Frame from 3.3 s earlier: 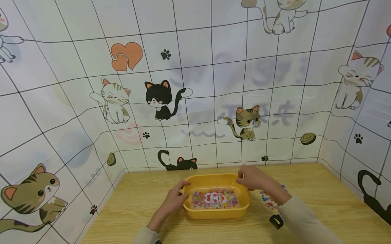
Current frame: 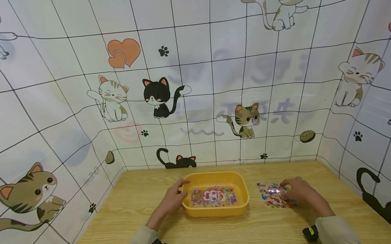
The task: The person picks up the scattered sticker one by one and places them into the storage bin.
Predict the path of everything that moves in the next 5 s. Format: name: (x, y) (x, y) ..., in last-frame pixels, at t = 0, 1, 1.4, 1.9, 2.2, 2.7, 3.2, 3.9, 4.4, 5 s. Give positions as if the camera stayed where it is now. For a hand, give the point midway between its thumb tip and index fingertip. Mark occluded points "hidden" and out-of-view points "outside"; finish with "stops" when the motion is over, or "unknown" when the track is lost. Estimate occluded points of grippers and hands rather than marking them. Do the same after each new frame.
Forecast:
clear sheet of pink and blue stickers: hidden (277, 192) (277, 190) (278, 184) (277, 181) (277, 176) (274, 172) (260, 169) (247, 169) (224, 180)

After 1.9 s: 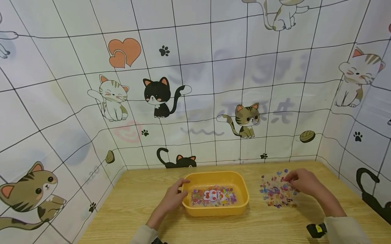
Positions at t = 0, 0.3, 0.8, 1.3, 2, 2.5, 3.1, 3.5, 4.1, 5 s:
clear sheet of pink and blue stickers: (278, 184) (277, 181) (277, 176) (274, 172) (260, 169) (247, 169) (224, 180) (215, 186) (214, 192) (212, 195)
right hand: (291, 182) (291, 179) (290, 175) (288, 172) (273, 169) (257, 169) (233, 178) (223, 181) (221, 186) (226, 191)

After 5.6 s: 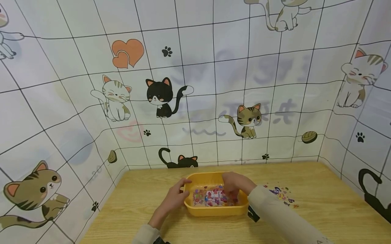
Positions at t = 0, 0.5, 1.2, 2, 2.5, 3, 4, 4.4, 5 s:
right hand: (230, 195) (230, 194) (229, 193) (227, 188) (239, 183) (256, 179) (284, 185) (285, 187) unknown

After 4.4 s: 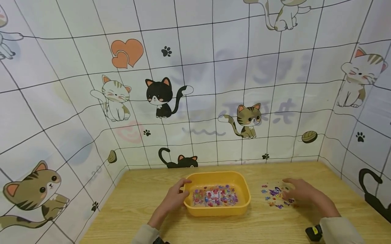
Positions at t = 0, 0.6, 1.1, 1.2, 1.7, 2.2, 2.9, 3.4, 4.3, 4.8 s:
clear sheet of purple and multicolored stickers: (279, 195) (279, 195) (279, 195) (279, 195) (278, 197) (278, 197) (276, 196) (274, 191) (274, 181) (274, 180)

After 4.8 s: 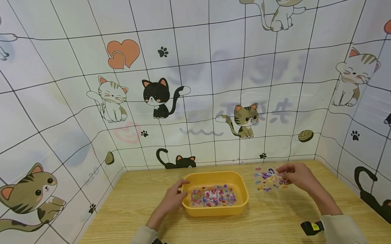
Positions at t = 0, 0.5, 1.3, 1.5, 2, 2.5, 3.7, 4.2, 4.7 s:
clear sheet of purple and multicolored stickers: (271, 179) (269, 177) (266, 176) (265, 175) (259, 174) (241, 179) (216, 192) (213, 195) (213, 196)
right hand: (283, 173) (281, 172) (278, 170) (277, 169) (270, 168) (250, 171) (220, 184) (222, 188) (226, 191)

